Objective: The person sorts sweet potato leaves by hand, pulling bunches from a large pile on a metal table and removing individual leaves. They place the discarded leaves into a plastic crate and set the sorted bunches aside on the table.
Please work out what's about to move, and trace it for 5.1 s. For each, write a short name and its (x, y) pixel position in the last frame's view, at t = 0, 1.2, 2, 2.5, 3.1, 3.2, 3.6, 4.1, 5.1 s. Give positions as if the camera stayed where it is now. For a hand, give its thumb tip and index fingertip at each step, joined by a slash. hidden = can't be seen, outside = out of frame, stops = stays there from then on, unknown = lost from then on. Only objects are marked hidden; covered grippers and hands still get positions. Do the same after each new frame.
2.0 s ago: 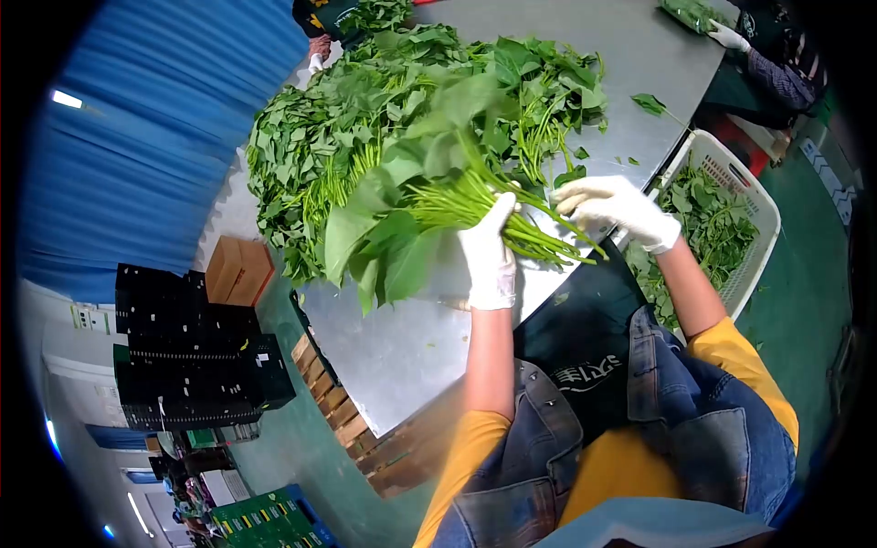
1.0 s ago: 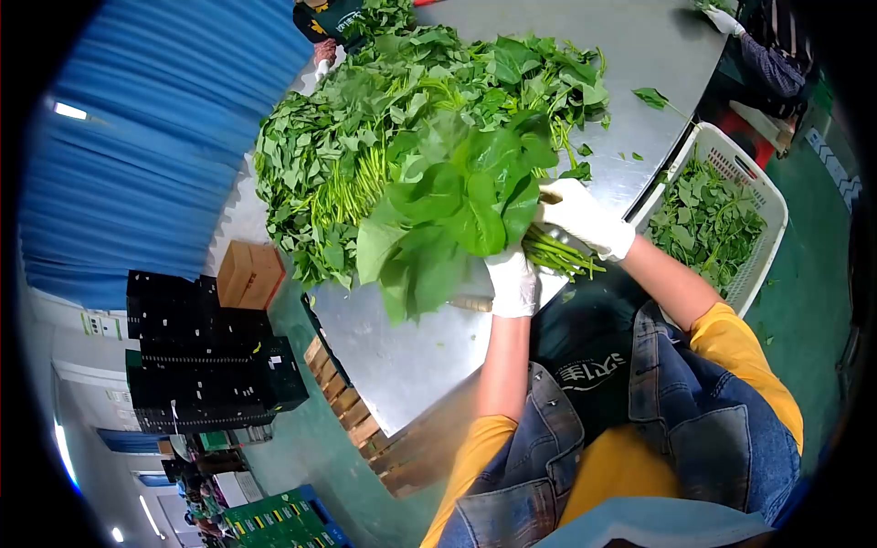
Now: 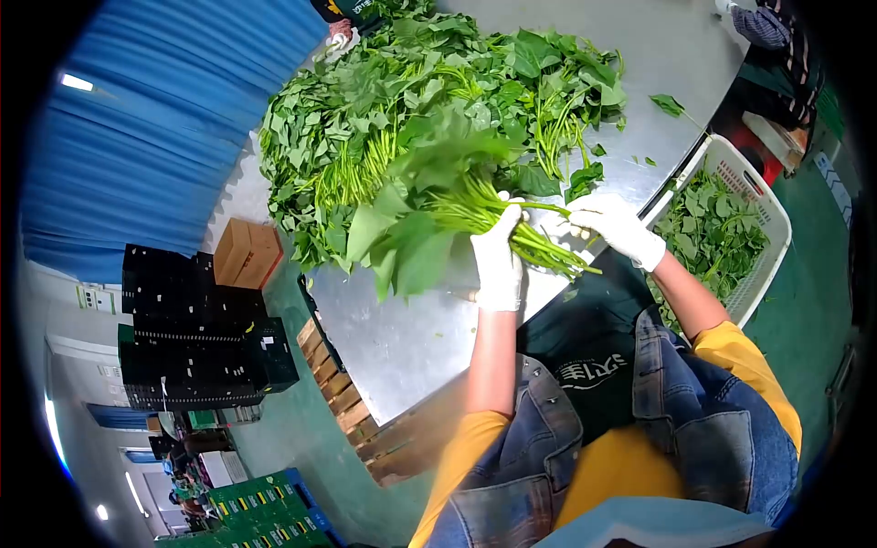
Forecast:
large bunch of sweet potato leaves: (452, 208) (415, 243) (447, 188) (466, 183) (497, 179) (499, 176) (437, 190) (485, 177) (491, 183)
left hand: (516, 208)/(502, 197) (477, 238)/(459, 216) (502, 194)/(493, 187) (523, 197)/(513, 187) (553, 203)/(537, 181) (553, 199)/(540, 175) (473, 180)/(476, 181) (555, 190)/(545, 179) (565, 200)/(548, 180)
right hand: (572, 217)/(566, 223) (546, 153)/(570, 155) (553, 209)/(542, 198) (566, 225)/(545, 190) (558, 187)/(546, 174) (558, 176)/(544, 168) (667, 249)/(656, 237) (613, 214)/(604, 190) (558, 179)/(553, 166)

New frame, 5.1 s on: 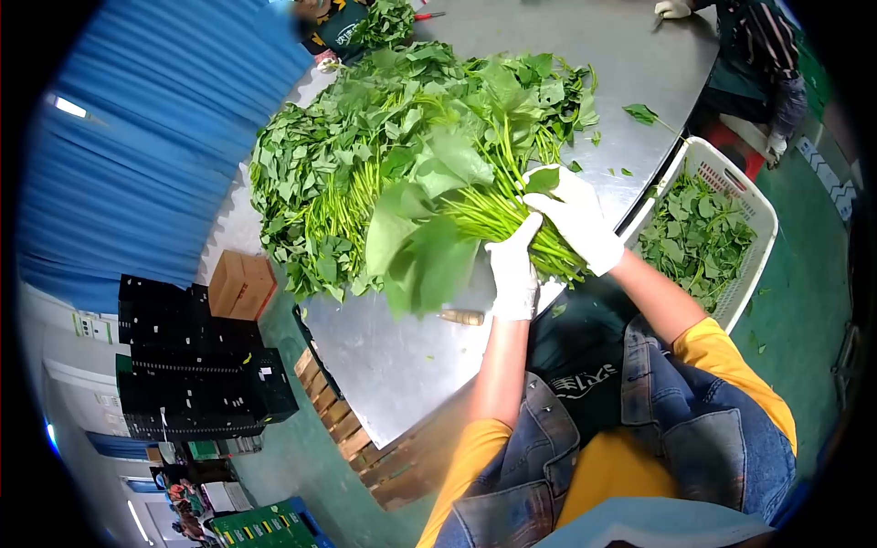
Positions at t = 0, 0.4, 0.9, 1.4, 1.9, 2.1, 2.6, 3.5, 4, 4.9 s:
large bunch of sweet potato leaves: (469, 208) (456, 215) (405, 247) (405, 250) (379, 283) (367, 293) (339, 347) (355, 346) (364, 332) (373, 320)
loose heap of sweet potato leaves: hidden hidden hidden hidden hidden (446, 153) (446, 153) (438, 161) (391, 121) (512, 178)
few thin leafy stalks: hidden hidden (538, 154) (534, 142) (631, 182) (687, 223) hidden hidden hidden hidden
left hand: (540, 220)/(523, 201) (517, 233)/(516, 210) (439, 243)/(432, 230) (458, 246)/(442, 233) (396, 281)/(399, 266) (390, 291)/(389, 272) (362, 338)/(361, 322) (377, 335)/(381, 321) (376, 320)/(385, 307) (393, 309)/(392, 299)
right hand: (532, 200)/(527, 188) (560, 193)/(555, 202) (535, 177)/(538, 170) (506, 173)/(524, 168) (664, 213)/(665, 204) (713, 240)/(716, 228) (410, 220)/(397, 167) (449, 147)/(420, 112) (385, 33)/(350, 35) (589, 143)/(584, 130)

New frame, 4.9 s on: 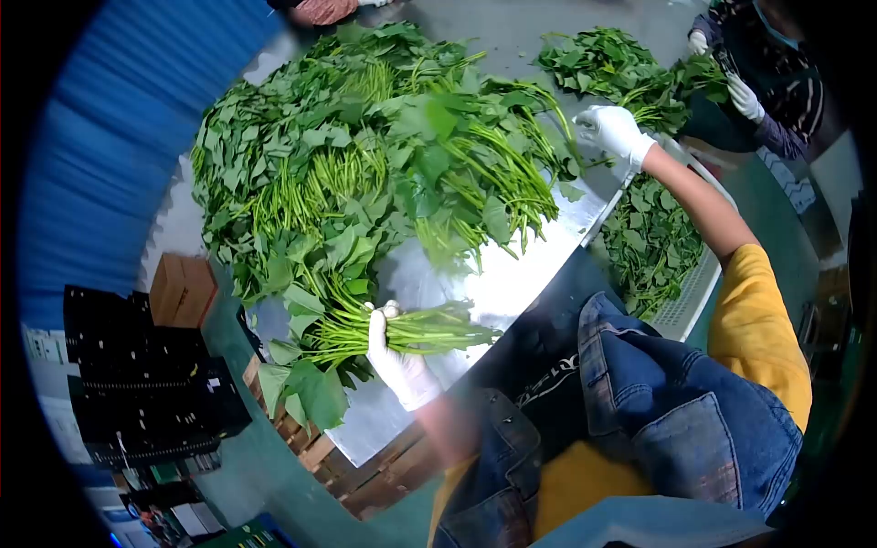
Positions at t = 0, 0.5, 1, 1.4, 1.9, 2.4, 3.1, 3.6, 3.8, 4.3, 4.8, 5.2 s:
large bunch of sweet potato leaves: (349, 329) (369, 297) (452, 191) (485, 186) (496, 187) (498, 191) (447, 205) (388, 252) (390, 252) (396, 254) (415, 183) (455, 147)
left hand: (374, 314)/(370, 302) (414, 287)/(403, 274) (534, 188)/(518, 177) (562, 193)/(537, 176) (568, 222)/(557, 208) (575, 221)/(558, 199) (509, 231)/(486, 202) (414, 250)/(398, 239) (412, 272)/(398, 241) (442, 261)/(423, 245) (497, 184)/(489, 174) (531, 163)/(521, 153)
right hand: (578, 131)/(573, 118) (568, 111)/(570, 108) (574, 178)/(588, 171) (601, 203)/(600, 195) (572, 219)/(563, 210) (583, 235)/(574, 221) (623, 249)/(576, 211) (639, 186)/(634, 167) (572, 174)/(573, 168) (570, 133)/(583, 133) (584, 145)/(606, 143) (576, 181)/(596, 171)

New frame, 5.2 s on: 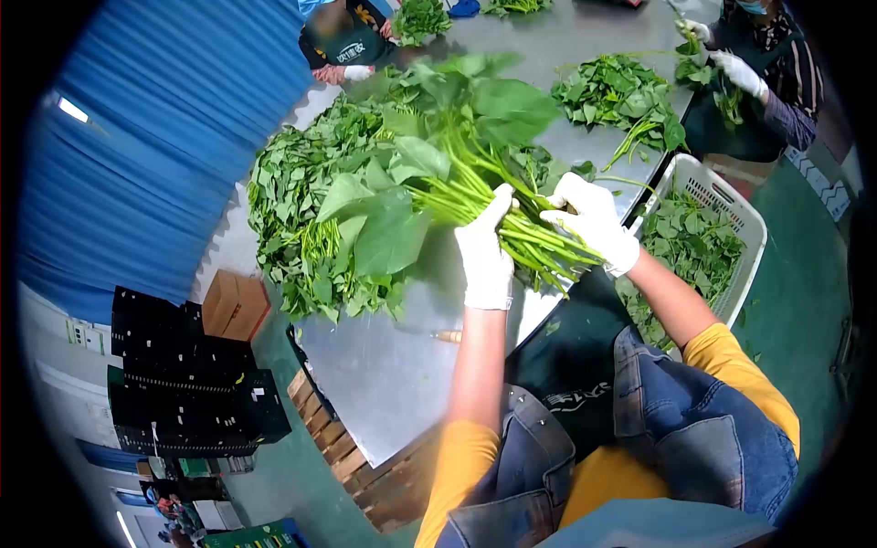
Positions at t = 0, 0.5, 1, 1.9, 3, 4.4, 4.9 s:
large bunch of sweet potato leaves: (445, 192) (452, 203) (450, 204) (368, 266) (429, 234) (384, 270) (360, 308)
left hand: (512, 200)/(505, 192) (506, 215)/(494, 199) (523, 233)/(514, 224) (412, 262)/(407, 249) (491, 244)/(481, 235) (422, 268)/(426, 255) (417, 294)/(397, 282)
right hand: (549, 213)/(567, 203) (561, 228)/(553, 208) (519, 224)/(521, 204) (688, 263)/(687, 242) (510, 256)/(509, 243) (714, 179)/(662, 157) (451, 361)/(413, 302)

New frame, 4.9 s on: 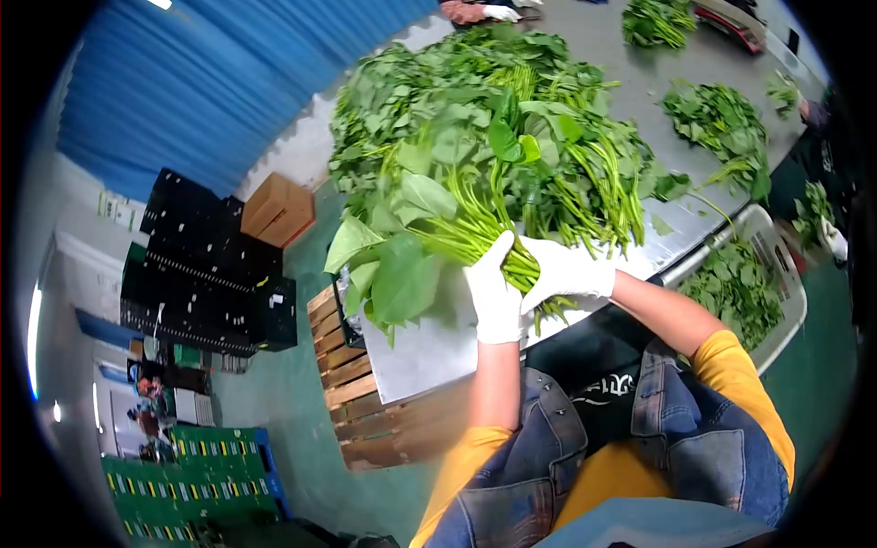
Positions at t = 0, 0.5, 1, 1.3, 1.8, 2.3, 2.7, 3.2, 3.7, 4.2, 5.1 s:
large bunch of sweet potato leaves: (445, 230) (447, 231) (401, 328) (388, 372) (609, 302) (702, 319) (697, 325) (486, 235) (366, 262) (455, 228) (602, 161)
curved knife with wooden handle: (511, 288) (511, 288) (511, 288) (500, 281) (684, 282) (720, 302) (682, 409) (579, 295) (468, 283) stops
left hand: (508, 234)/(488, 217) (476, 288)/(466, 260) (406, 322)/(406, 313) (394, 352)/(388, 338) (621, 286)/(616, 277) (695, 306)/(694, 294) (695, 291)/(700, 270) (458, 212)/(444, 191) (414, 245)/(415, 230) (526, 234)/(527, 223) (678, 229)/(699, 183)
right hand: (521, 310)/(499, 241) (503, 276)/(488, 252) (462, 278)/(442, 254) (504, 288)/(512, 274) (676, 279)/(680, 269) (713, 309)/(721, 308) (697, 394)/(698, 398) (592, 305)/(584, 284) (491, 234)/(490, 230) (570, 220)/(572, 234) (634, 226)/(634, 182)

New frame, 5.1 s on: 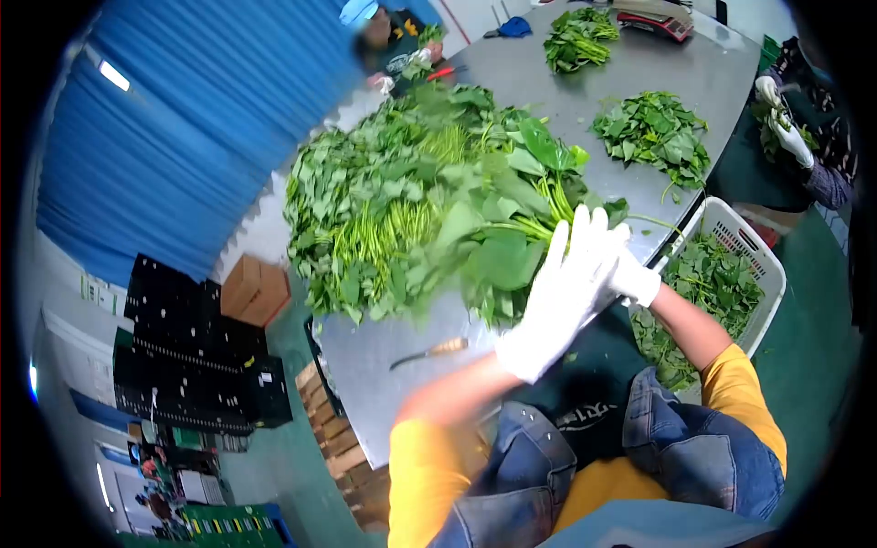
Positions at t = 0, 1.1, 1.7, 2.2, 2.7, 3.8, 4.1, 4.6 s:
large bunch of sweet potato leaves: (528, 219) (556, 76) (554, 92) stops
small bunch of sweet potato leaves: hidden hidden hidden (535, 208) (466, 248) (547, 238) (535, 236) (552, 232)
right hand: (578, 268)/(569, 227) (560, 99)/(580, 77) (575, 253)/(567, 236) (565, 230)/(569, 222) (543, 279)/(543, 280) (546, 315)/(532, 311) (549, 283)/(541, 272) (612, 289)/(614, 279)

